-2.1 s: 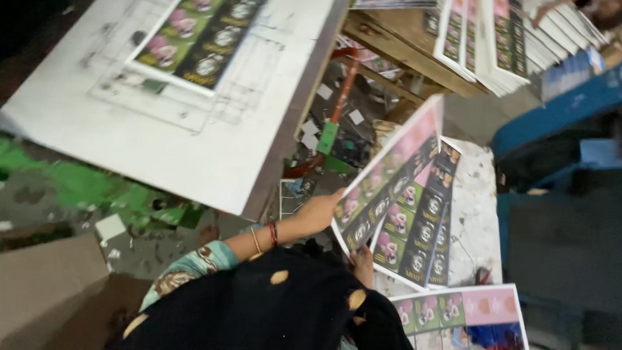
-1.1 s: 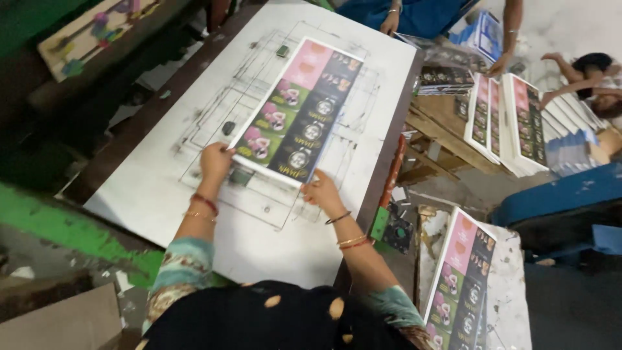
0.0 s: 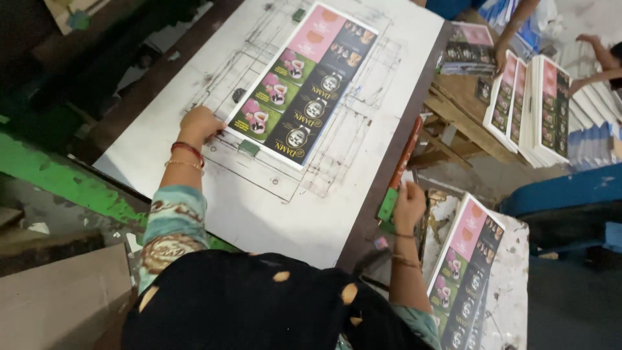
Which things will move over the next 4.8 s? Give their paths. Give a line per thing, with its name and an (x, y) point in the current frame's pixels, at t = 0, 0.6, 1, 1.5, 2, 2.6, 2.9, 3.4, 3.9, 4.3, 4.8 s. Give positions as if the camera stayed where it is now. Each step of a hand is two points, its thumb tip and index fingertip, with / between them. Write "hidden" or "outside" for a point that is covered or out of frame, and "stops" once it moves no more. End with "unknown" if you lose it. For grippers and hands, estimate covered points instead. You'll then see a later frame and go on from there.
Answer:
printed pink, green and black sheet: (302, 85) (294, 106) stops
printed pink, green and black sheet: (465, 267) (465, 267) (465, 267) (465, 267) (465, 267) (465, 267) (465, 282) (472, 267) (444, 268) (466, 197) (154, 152)
left hand: (224, 127)/(213, 134) (91, 202)/(62, 178) (245, 308)/(238, 280) (444, 330)/(447, 313) (436, 336)/(437, 324) (449, 344)/(449, 333) (438, 338)/(438, 327) (458, 338)/(456, 314) (410, 320)/(417, 308) (360, 254)/(370, 238) (232, 199)/(221, 191)
right hand: (403, 184)/(406, 181) (379, 217)/(400, 210) (426, 242)/(432, 235) (443, 303)/(475, 294) (448, 305)/(472, 291) (445, 303)/(476, 294) (461, 308)/(470, 298) (466, 311)/(470, 298) outside (427, 292)/(428, 288) (333, 229)/(331, 218)

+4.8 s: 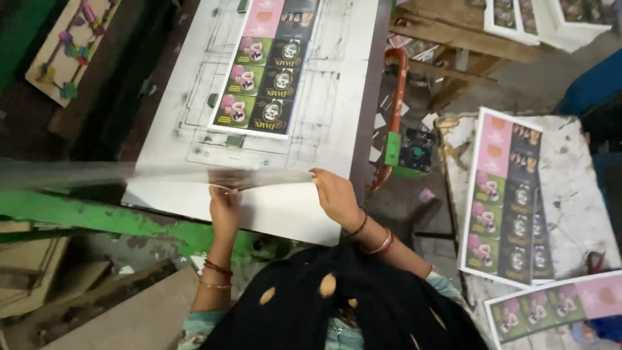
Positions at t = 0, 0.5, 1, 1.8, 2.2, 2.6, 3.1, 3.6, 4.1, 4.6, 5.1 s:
printed pink, green and black sheet: (165, 175) (125, 120) (119, 100) (165, 24) (244, 79) (330, 70) (278, 86) (335, 47) (293, 59) (272, 70) (267, 68)
left hand: (235, 190)/(224, 186) (217, 186)/(211, 181) (224, 174)/(215, 169) (226, 172)/(225, 167) (230, 176)/(228, 172) (305, 141)/(304, 144) (300, 158)/(296, 150) (311, 111)/(311, 109) (272, 131)/(275, 130) (226, 137)/(220, 135) (218, 134)/(212, 134)
right hand: (315, 180)/(312, 172) (281, 169)/(270, 142) (281, 155)/(269, 128) (279, 155)/(281, 124) (309, 140)/(313, 117) (379, 133)/(378, 117) (360, 122)/(351, 111) (385, 105)/(383, 92) (348, 112)/(348, 100) (313, 134)/(308, 127) (397, 147)/(404, 141)

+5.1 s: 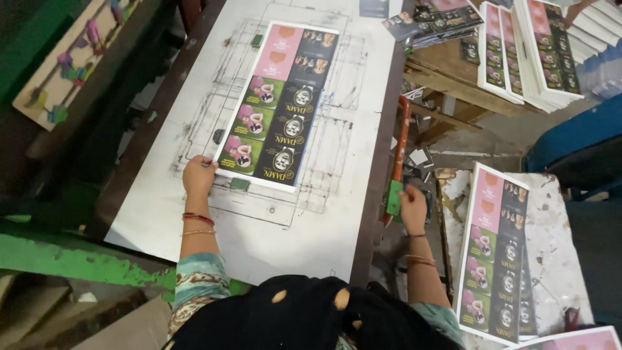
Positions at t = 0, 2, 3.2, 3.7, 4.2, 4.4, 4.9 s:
printed pink, green and black sheet: (279, 104) hidden hidden (272, 120) stops
printed pink, green and black sheet: (494, 251) (494, 251) (499, 244) (453, 241) (448, 165) (363, 133) (224, 100)
left hand: (216, 164)/(209, 162) (327, 307)/(313, 298) (480, 310)/(473, 289) (417, 283)/(417, 271) (384, 271)/(384, 238) (301, 248)/(295, 228) (199, 218)/(193, 203)
right hand: (401, 192)/(408, 186) (456, 264)/(481, 257) (483, 282)/(484, 268) (477, 318)/(471, 313) (425, 273)/(426, 259) (383, 256)/(386, 237) (285, 222)/(296, 186)

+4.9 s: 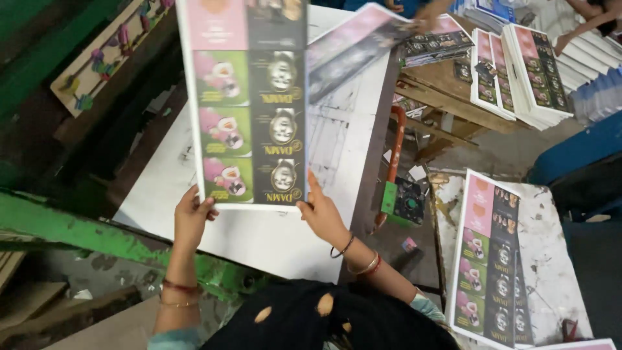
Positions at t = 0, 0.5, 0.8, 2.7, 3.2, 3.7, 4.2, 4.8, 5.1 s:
printed pink, green and black sheet: (248, 87) (285, 109) (282, 111) hidden hidden hidden hidden hidden hidden
printed pink, green and black sheet: (486, 258) (486, 258) (486, 258) (486, 258) (486, 258) (491, 257) (491, 253) (495, 251) (493, 241)
left hand: (212, 198)/(208, 184) (231, 158)/(224, 150) (227, 161)/(220, 155) (362, 241)/(362, 227) (440, 299)/(438, 288) (477, 309)/(476, 301) (476, 301)/(478, 292) (477, 302)/(472, 287) (476, 304)/(468, 286)
right hand: (300, 204)/(313, 169) (310, 178)/(310, 167) (313, 183)/(311, 175) (459, 297)/(492, 290) (474, 287)/(486, 281) (477, 284)/(484, 271) (477, 277)/(483, 267) (482, 278)/(483, 268) (471, 276)/(474, 270)

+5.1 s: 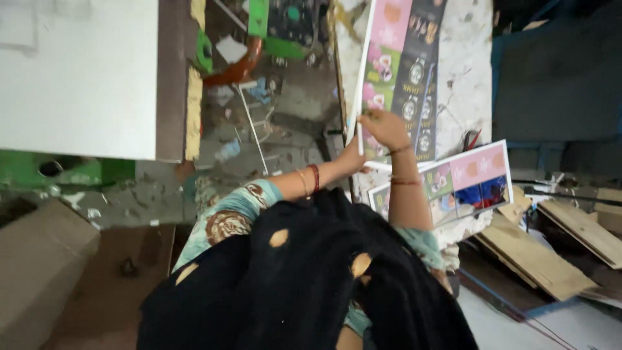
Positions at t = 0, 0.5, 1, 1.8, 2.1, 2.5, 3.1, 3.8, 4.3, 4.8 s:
printed pink, green and black sheet: (398, 73) (349, 87) outside outside outside outside hidden hidden hidden hidden
printed pink, green and black sheet: hidden (382, 83) (382, 83) (382, 83) (382, 83) (382, 83) (382, 83) (407, 83) (409, 84) (410, 68)
left hand: (370, 150)/(366, 132) (276, 141)/(289, 120) outside outside outside outside outside (317, 137)/(319, 126) (372, 162)/(372, 150) (350, 149)/(359, 137)
right hand: (363, 120)/(371, 113) (323, 176)/(329, 163) outside (256, 16)/(267, 7) (263, 50)/(286, 22) (256, 44)/(263, 10) (345, 81)/(358, 74) (371, 116)/(384, 94) (377, 122)/(383, 105) (399, 152)/(414, 143)

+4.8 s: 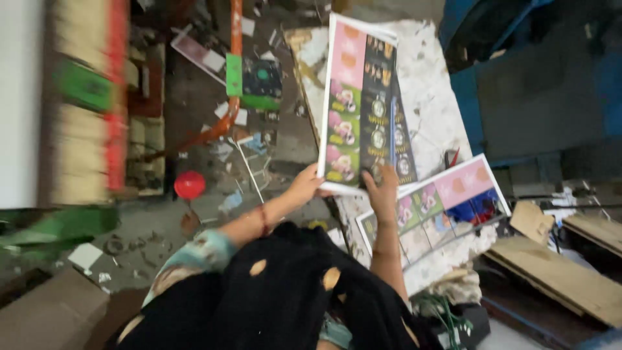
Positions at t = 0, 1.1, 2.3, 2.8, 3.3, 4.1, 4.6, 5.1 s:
printed pink, green and black sheet: (360, 105) outside outside stops
printed pink, green and black sheet: hidden (357, 104) (357, 104) (357, 104) (357, 104) (365, 117) (364, 106) (341, 110)
left hand: (321, 180)/(327, 168) outside outside outside outside (298, 168)/(300, 157) (347, 170)/(337, 150) (298, 168)/(305, 164)
right hand: (364, 177)/(376, 166) (141, 89)/(151, 51) (220, 86)/(232, 64) (197, 76)/(216, 43) (310, 127)/(339, 113) (337, 140)/(348, 125) (339, 137)/(347, 124) (371, 173)/(373, 172)

